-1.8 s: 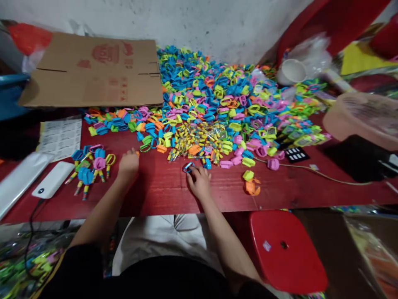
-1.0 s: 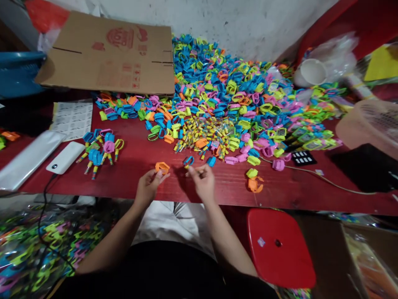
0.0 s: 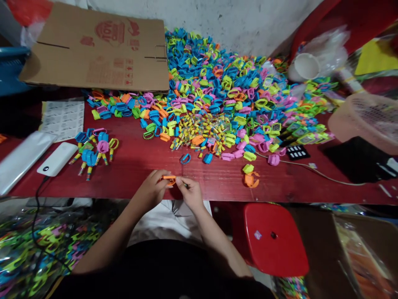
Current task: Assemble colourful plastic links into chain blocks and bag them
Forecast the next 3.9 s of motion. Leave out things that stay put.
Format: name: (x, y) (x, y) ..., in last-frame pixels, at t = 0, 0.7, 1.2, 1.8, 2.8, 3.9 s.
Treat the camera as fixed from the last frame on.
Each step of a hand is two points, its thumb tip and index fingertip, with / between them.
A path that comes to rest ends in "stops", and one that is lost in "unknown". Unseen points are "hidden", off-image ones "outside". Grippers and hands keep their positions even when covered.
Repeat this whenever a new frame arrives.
orange plastic link: (169, 178) (91, 141) (91, 141) (91, 141) hidden hidden
blue plastic link: (185, 159) (187, 157) (177, 172) (174, 181) (90, 149) (90, 149)
green plastic link: (149, 135) (149, 135) (149, 135) (149, 135) (149, 135) (167, 171)
small yellow connector: hidden hidden (186, 173) (182, 186) hidden hidden
left hand: (166, 181)/(171, 180) (190, 162)/(188, 159) (173, 178)/(181, 176) (165, 187)/(176, 186) (148, 144)/(148, 139) (170, 173)/(169, 174)
right hand: (175, 177)/(169, 182) (193, 161)/(190, 159) (189, 172)/(183, 174) (183, 179)/(177, 184) (196, 158)/(192, 153) (178, 178)/(175, 181)

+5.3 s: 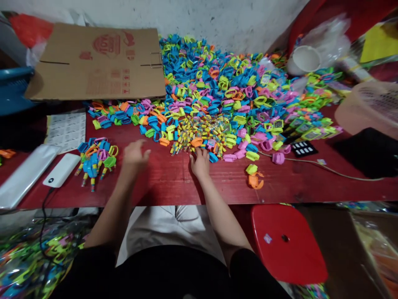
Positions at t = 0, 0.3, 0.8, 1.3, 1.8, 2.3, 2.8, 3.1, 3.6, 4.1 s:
orange plastic link: (164, 142) (166, 147) (163, 172) (161, 178) (108, 154) (107, 167) stops
yellow plastic link: hidden hidden (162, 144) (162, 144) (162, 144) (162, 142) (170, 173) (171, 175) (151, 167) (125, 158)
orange plastic link: (197, 142) (197, 142) (197, 142) (197, 142) (197, 142) (197, 142) (197, 142) (197, 142) (197, 142) (166, 169)
small yellow connector: hidden (192, 158) (183, 176) (171, 186) (139, 182) (103, 178) stops
small yellow connector: hidden hidden hidden (182, 184) (196, 174) (187, 177) (177, 181) (178, 185) (157, 178) hidden
left hand: (146, 151)/(144, 142) (162, 147)/(165, 146) (166, 176)/(166, 176) (167, 179)/(168, 180) (114, 158)/(107, 157) (163, 148)/(163, 146) (171, 175)/(171, 176) (173, 179)/(172, 180) (150, 168)/(150, 169) (163, 171)/(166, 163)
right hand: (192, 155)/(193, 148) (191, 159)/(192, 158) (179, 176)/(178, 176) (175, 182)/(174, 191) (188, 171)/(186, 173) (194, 172)/(190, 173) (178, 181)/(173, 186) (182, 181)/(176, 189) (178, 172)/(173, 175) (171, 175)/(168, 174)

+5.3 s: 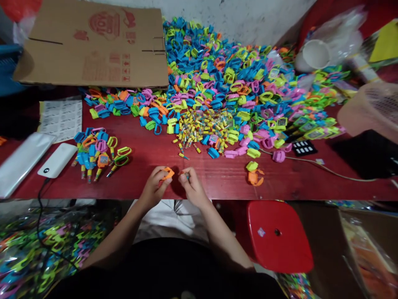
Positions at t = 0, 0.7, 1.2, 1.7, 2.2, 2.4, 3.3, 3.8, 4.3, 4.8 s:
orange plastic link: (167, 174) (170, 179) (128, 169) (83, 158) stops
blue plastic link: (157, 130) (157, 130) (157, 130) (156, 129) (169, 165) (169, 166) (168, 172) (171, 174) (154, 163) (92, 152)
small yellow connector: (187, 175) (185, 183) (140, 177) (81, 170) stops
small yellow connector: hidden hidden (193, 165) (197, 168) (175, 179) (177, 182) (174, 188) (179, 184) (161, 177) hidden
left hand: (168, 177)/(172, 177) (165, 186)/(174, 182) (111, 154)/(101, 152) (160, 131)/(159, 134) (172, 172)/(170, 172) (172, 173)/(171, 173) (171, 178)/(174, 174) (170, 180)/(174, 180) (155, 164)/(156, 163) (155, 130)/(151, 118)
right hand: (181, 174)/(178, 175) (173, 180)/(169, 180) (187, 161)/(188, 167) (189, 164)/(191, 168) (179, 173)/(178, 177) (181, 175)/(180, 179) (179, 181)/(173, 179) (180, 179)/(175, 179) (175, 169)/(169, 176) (180, 161)/(181, 160)

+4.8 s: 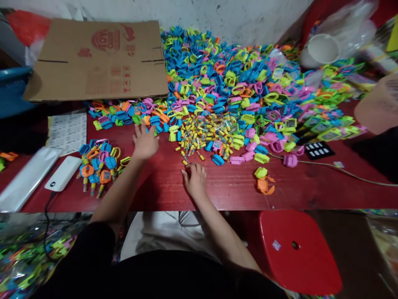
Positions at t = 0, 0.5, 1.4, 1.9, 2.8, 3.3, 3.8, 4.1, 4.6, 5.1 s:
yellow plastic link: (126, 161) (126, 161) (126, 161) (126, 161) (126, 161) (126, 161) (121, 157) (115, 144) stops
orange plastic link: hidden hidden (170, 192) (176, 193) (174, 196) (92, 158) hidden hidden hidden hidden
green plastic link: hidden hidden (152, 175) (152, 175) (152, 175) (152, 175) (152, 175) (152, 175) (154, 176) (161, 186)
small yellow connector: (185, 163) (184, 164) (180, 198) (191, 196) hidden hidden hidden hidden hidden hidden
left hand: (157, 140)/(152, 127) (154, 145)/(155, 130) (170, 195)/(171, 190) (182, 195)/(183, 195) (181, 200)/(177, 203) (102, 158)/(89, 153) (127, 165)/(109, 157) (117, 151)/(97, 145) (156, 174)/(155, 176) (162, 189)/(164, 190)
right hand: (183, 170)/(184, 168) (183, 170)/(179, 162) (184, 200)/(179, 193) (189, 198)/(183, 194) (180, 198)/(185, 202) (193, 170)/(191, 165) (189, 167)/(187, 161) (185, 168)/(182, 159) (181, 168)/(182, 166) (174, 184)/(169, 184)

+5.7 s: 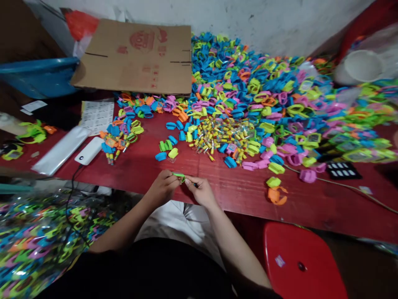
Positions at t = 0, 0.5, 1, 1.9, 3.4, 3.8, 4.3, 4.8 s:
green plastic link: (178, 177) (114, 160) stops
blue plastic link: (161, 156) (161, 156) (154, 160) (179, 180) (123, 144) (121, 151) stops
green plastic link: (163, 146) (163, 146) (163, 146) (163, 146) (163, 146) (162, 145) (164, 164) (178, 173)
small yellow connector: hidden hidden (206, 166) (190, 186) hidden hidden hidden hidden
small yellow connector: hidden hidden hidden hidden hidden hidden (203, 166) (187, 178)
left hand: (176, 183)/(182, 187) (154, 152)/(154, 149) (149, 162)/(153, 161) (184, 189)/(185, 190) (133, 147)/(127, 147) (165, 143)/(162, 147) (164, 167)/(163, 168) (177, 179)/(180, 181)
right hand: (183, 179)/(178, 180) (204, 164)/(203, 160) (206, 165)/(203, 166) (192, 182)/(190, 185) (203, 155)/(201, 149) (202, 155)/(203, 153) (198, 165)/(201, 166) (190, 176)/(188, 178)

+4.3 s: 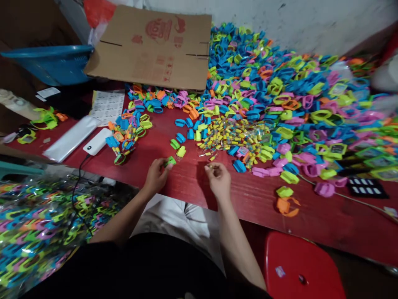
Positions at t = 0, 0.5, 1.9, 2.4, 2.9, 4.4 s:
green plastic link: (171, 161) (185, 172) (124, 160) stops
yellow plastic link: (181, 152) (181, 152) (181, 152) (195, 172) (192, 174) (121, 147)
green plastic link: (175, 144) (175, 144) (175, 144) (175, 144) (175, 144) (187, 168)
small yellow connector: (211, 167) (194, 178) hidden hidden hidden hidden
small yellow connector: hidden hidden (212, 161) (202, 178) (198, 180) hidden
left hand: (171, 164)/(169, 165) (183, 178)/(186, 181) (178, 145)/(174, 148) (191, 176)/(195, 179) (183, 179)/(192, 181) (188, 170)/(186, 173)
right hand: (206, 165)/(208, 167) (198, 177)/(195, 179) (209, 161)/(207, 160) (205, 176)/(196, 178) (198, 177)/(190, 178) (190, 174)/(187, 178)

